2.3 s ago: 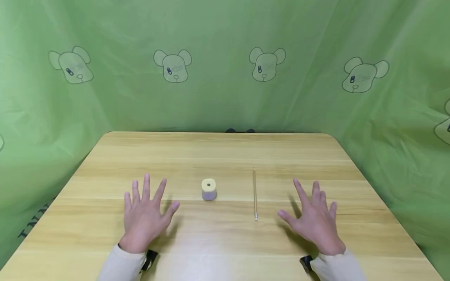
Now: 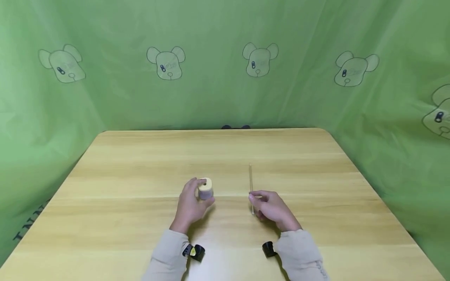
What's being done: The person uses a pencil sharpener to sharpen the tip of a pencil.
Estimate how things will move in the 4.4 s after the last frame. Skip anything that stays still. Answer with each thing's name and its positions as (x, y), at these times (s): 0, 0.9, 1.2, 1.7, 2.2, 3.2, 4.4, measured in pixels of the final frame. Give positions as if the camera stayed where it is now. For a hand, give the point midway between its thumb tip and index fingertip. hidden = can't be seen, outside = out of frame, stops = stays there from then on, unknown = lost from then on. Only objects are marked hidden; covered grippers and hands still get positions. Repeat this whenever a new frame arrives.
lavender pencil sharpener with yellow lid: (206, 189) (201, 192) (199, 191) (196, 189) (193, 188) (194, 187) (204, 194)
yellow wooden pencil: (251, 190) (255, 194) (261, 193) (260, 193) (261, 185) (256, 187) (242, 194)
left hand: (221, 190) (216, 190) (214, 188) (212, 187) (210, 186) (209, 187) (220, 193)
right hand: (260, 195) (267, 204) (277, 203) (281, 203) (280, 196) (279, 191) (268, 194)

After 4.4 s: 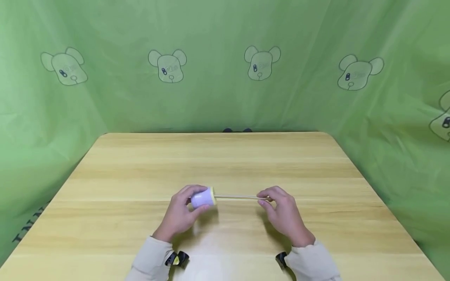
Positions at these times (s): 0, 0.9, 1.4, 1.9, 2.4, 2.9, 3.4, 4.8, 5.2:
lavender pencil sharpener with yellow lid: (203, 198) (209, 203) (209, 202) (210, 206) (211, 205) (208, 202) (209, 203) stops
yellow wooden pencil: (243, 198) (243, 201) (241, 203) (243, 208) (244, 204) (241, 201) (241, 205) stops
left hand: (220, 197) (226, 200) (227, 199) (230, 205) (231, 204) (229, 199) (231, 201) stops
right hand: (269, 199) (262, 201) (260, 204) (261, 210) (261, 205) stops

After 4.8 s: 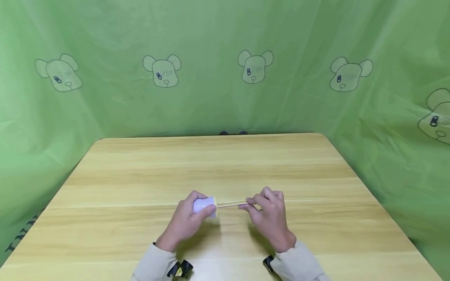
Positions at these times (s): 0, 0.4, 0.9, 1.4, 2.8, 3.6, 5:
lavender pencil sharpener with yellow lid: (205, 206) (206, 207) (210, 208) (218, 213) (209, 209) (214, 212) (209, 210)
yellow wooden pencil: (237, 205) (238, 208) (241, 208) (248, 211) (240, 208) (245, 212) (240, 209)
left hand: (223, 203) (224, 206) (227, 208) (234, 212) (227, 209) (231, 213) (227, 210)

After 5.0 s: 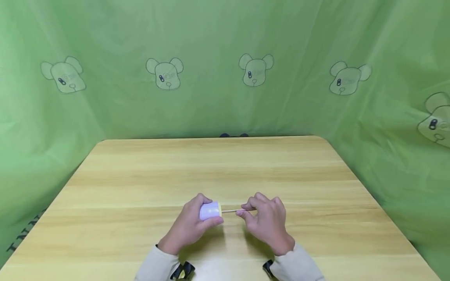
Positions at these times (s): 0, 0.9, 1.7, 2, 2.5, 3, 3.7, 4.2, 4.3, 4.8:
lavender pencil sharpener with yellow lid: (210, 211) (204, 208) (210, 212) (209, 210) (209, 209) (213, 210) (214, 214) (211, 206) (210, 205) (201, 199)
yellow wooden pencil: (241, 210) (236, 209) (240, 215) (240, 210) (240, 208) (243, 210) (243, 219) (241, 203) (241, 202) (238, 198)
left hand: (228, 211) (224, 207) (228, 212) (227, 211) (227, 209) (230, 211) (231, 216) (228, 206) (225, 203) (217, 195)
right hand: (251, 210) (250, 207) (250, 218) (251, 211) (252, 210) (254, 212) (253, 219) (255, 204) (256, 201) (260, 196)

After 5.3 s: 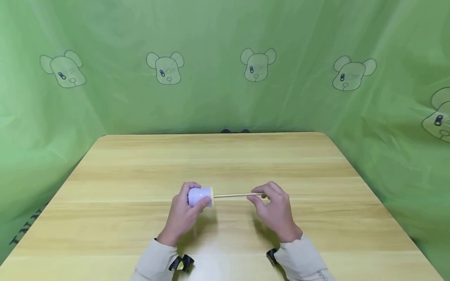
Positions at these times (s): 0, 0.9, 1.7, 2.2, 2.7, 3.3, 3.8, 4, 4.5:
lavender pencil sharpener with yellow lid: (201, 197) (204, 198) (206, 198) (206, 200) (206, 200) (205, 201) (208, 203) (211, 207) (208, 202)
yellow wooden pencil: (239, 195) (240, 197) (239, 196) (238, 204) (238, 198) (237, 200) (239, 203) (242, 209) (239, 197)
left hand: (217, 193) (219, 195) (220, 196) (223, 200) (223, 198) (223, 199) (226, 203) (227, 207) (225, 201)
right hand: (260, 194) (262, 197) (257, 195) (252, 205) (254, 197) (251, 201) (252, 206) (253, 209) (252, 197)

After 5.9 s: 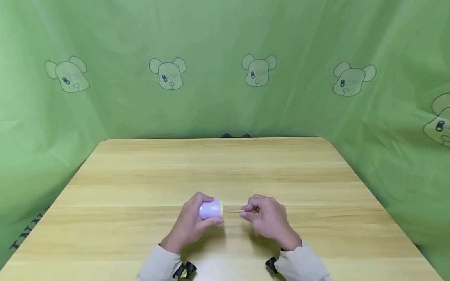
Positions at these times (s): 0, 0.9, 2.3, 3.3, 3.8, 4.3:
lavender pencil sharpener with yellow lid: (211, 209) (210, 207) (211, 211) (201, 203) (208, 205) (203, 201)
yellow wooden pencil: (242, 211) (242, 205) (243, 212) (234, 205) (241, 209) (236, 200)
left hand: (228, 210) (228, 208) (230, 214) (218, 195) (228, 203) (220, 194)
right hand: (254, 215) (254, 207) (254, 213) (249, 205) (254, 208) (251, 197)

